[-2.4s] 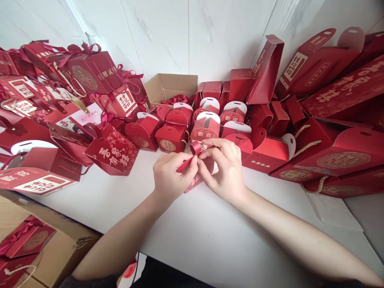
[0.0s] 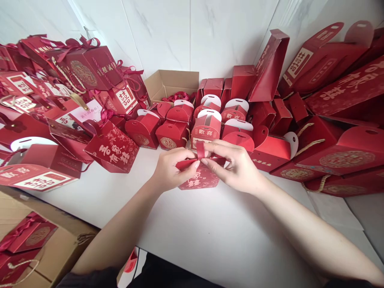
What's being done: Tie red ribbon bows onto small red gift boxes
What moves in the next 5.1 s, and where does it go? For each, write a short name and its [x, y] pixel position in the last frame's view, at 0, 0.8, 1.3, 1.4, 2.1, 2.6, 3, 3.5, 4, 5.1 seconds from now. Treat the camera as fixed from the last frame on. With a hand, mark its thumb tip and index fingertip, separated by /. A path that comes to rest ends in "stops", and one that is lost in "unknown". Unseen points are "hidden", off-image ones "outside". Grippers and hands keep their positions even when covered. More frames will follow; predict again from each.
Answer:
red double-happiness box with rounded flaps: [43, 166] [43, 166] [43, 166] [43, 166] [43, 166] [43, 166] [43, 166] [43, 166] [43, 166] [21, 157]
left hand: [196, 163]/[195, 165] [194, 161]/[191, 166] [196, 162]/[191, 166] [196, 162]/[192, 166] [195, 162]/[192, 167] [196, 161]/[192, 166] [199, 167]/[192, 167] [198, 164]/[193, 166] [193, 160]/[191, 166] [81, 146]/[46, 136]
right hand: [205, 160]/[201, 157] [204, 163]/[208, 159] [204, 160]/[207, 159] [204, 159]/[205, 159] [203, 163]/[205, 158] [209, 164]/[206, 157] [207, 164]/[206, 151] [206, 165]/[205, 151] [205, 162]/[203, 145] [208, 163]/[207, 163]

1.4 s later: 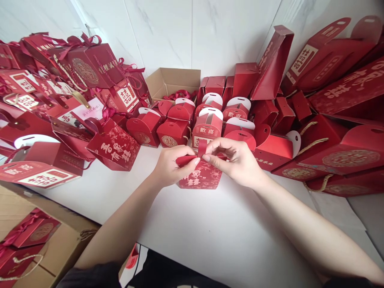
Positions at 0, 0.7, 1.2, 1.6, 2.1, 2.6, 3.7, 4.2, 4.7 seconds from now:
red double-happiness box with rounded flaps: [45, 163] [45, 163] [45, 163] [45, 163] [45, 163] [45, 163] [23, 154] [120, 109] [231, 57]
left hand: [197, 160]/[192, 165] [196, 160]/[193, 165] [197, 159]/[193, 164] [200, 165]/[192, 165] [198, 162]/[193, 164] [194, 158]/[192, 164] [83, 144]/[48, 133] unknown
right hand: [205, 157]/[206, 157] [204, 161]/[206, 156] [210, 163]/[207, 155] [208, 162]/[207, 149] [206, 163]/[206, 149] [206, 160]/[204, 143] [209, 162]/[208, 162] [211, 165]/[204, 164] [214, 165]/[206, 167]

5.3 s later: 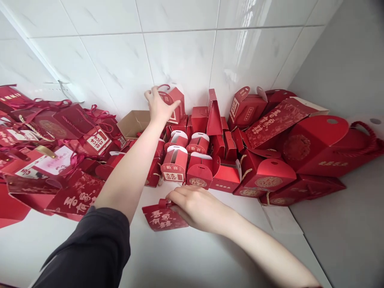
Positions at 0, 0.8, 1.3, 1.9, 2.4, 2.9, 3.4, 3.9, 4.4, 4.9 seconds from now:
red floral tapered gift box with strap: [164, 217] [172, 194] [173, 197] [181, 199] [176, 199] [174, 197] [175, 197] [175, 199] [176, 199] [176, 204]
red double-happiness box with rounded flaps: [173, 106] [180, 112] stops
left hand: [178, 103]/[161, 87] [170, 188]/[167, 186] [177, 184]/[171, 188] [184, 189]/[181, 188] [177, 185]/[172, 190] [172, 182]/[165, 190] [173, 183]/[163, 191] [172, 186]/[168, 188] [174, 185]/[171, 187] [179, 191]/[175, 192]
right hand: [176, 205]/[172, 206] [180, 180]/[177, 182] [181, 182]/[179, 186] [180, 178]/[183, 184] [180, 180]/[178, 181] [178, 183]/[179, 181] [177, 185]/[178, 182] [179, 186]/[179, 185] [180, 184]/[181, 186] [185, 180]/[173, 183]

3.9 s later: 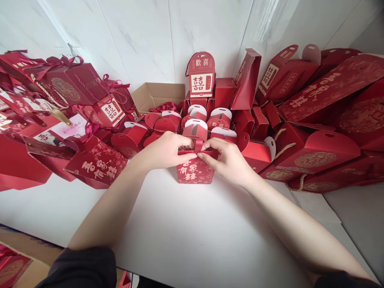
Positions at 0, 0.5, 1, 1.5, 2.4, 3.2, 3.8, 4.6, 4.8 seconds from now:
red floral tapered gift box with strap: [196, 168] [197, 169] [198, 172] [196, 169] [193, 169] [192, 171] [185, 169] [185, 176] [181, 192]
left hand: [193, 154]/[187, 157] [195, 154]/[190, 158] [202, 159]/[196, 162] [198, 147]/[177, 154] [193, 152]/[187, 159] [190, 157]/[184, 160] [180, 151]/[181, 152] [175, 133]/[178, 137] [177, 152]/[191, 134]
right hand: [201, 154]/[201, 154] [203, 152]/[203, 155] [211, 146]/[197, 148] [205, 147]/[202, 141] [198, 152]/[200, 155] [197, 157]/[199, 157] [204, 146]/[200, 145] [198, 173]/[198, 179] [201, 193]/[191, 198]

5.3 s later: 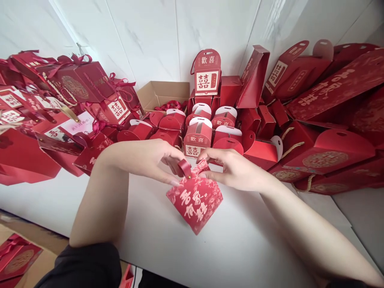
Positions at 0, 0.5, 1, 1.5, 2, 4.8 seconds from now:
red floral tapered gift box with strap: [195, 198] [191, 166] [191, 167] [193, 168] [189, 167] [28, 167]
left hand: [178, 185]/[190, 169] [195, 158]/[189, 157] [198, 157]/[189, 157] [198, 150]/[200, 152] [193, 153]/[195, 152] [147, 137]/[137, 120]
right hand: [203, 173]/[199, 166] [210, 153]/[202, 153] [208, 150]/[194, 139] [207, 146]/[206, 135] [207, 146]/[208, 147] [183, 193]/[180, 194]

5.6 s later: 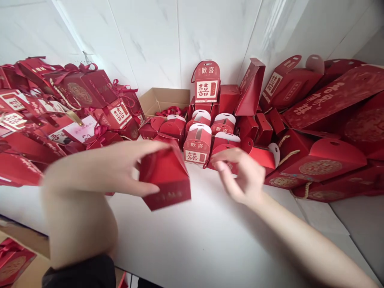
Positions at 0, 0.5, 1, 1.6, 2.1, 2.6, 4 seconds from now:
small red candy box with gold emblem: [166, 176] [203, 177] [203, 176] [195, 172] [204, 166] [189, 187] [190, 183]
left hand: [157, 182]/[165, 146] [193, 188]/[201, 155] [192, 176]/[190, 171] [187, 151]/[176, 165] [174, 153]/[175, 160] [186, 189]/[178, 187] [182, 187]/[197, 165]
right hand: [216, 167]/[212, 167] [214, 168]/[209, 164] [223, 178]/[218, 175] [220, 181]/[219, 190] [233, 186]/[231, 195] [222, 176]/[216, 179] [198, 193]/[192, 174]

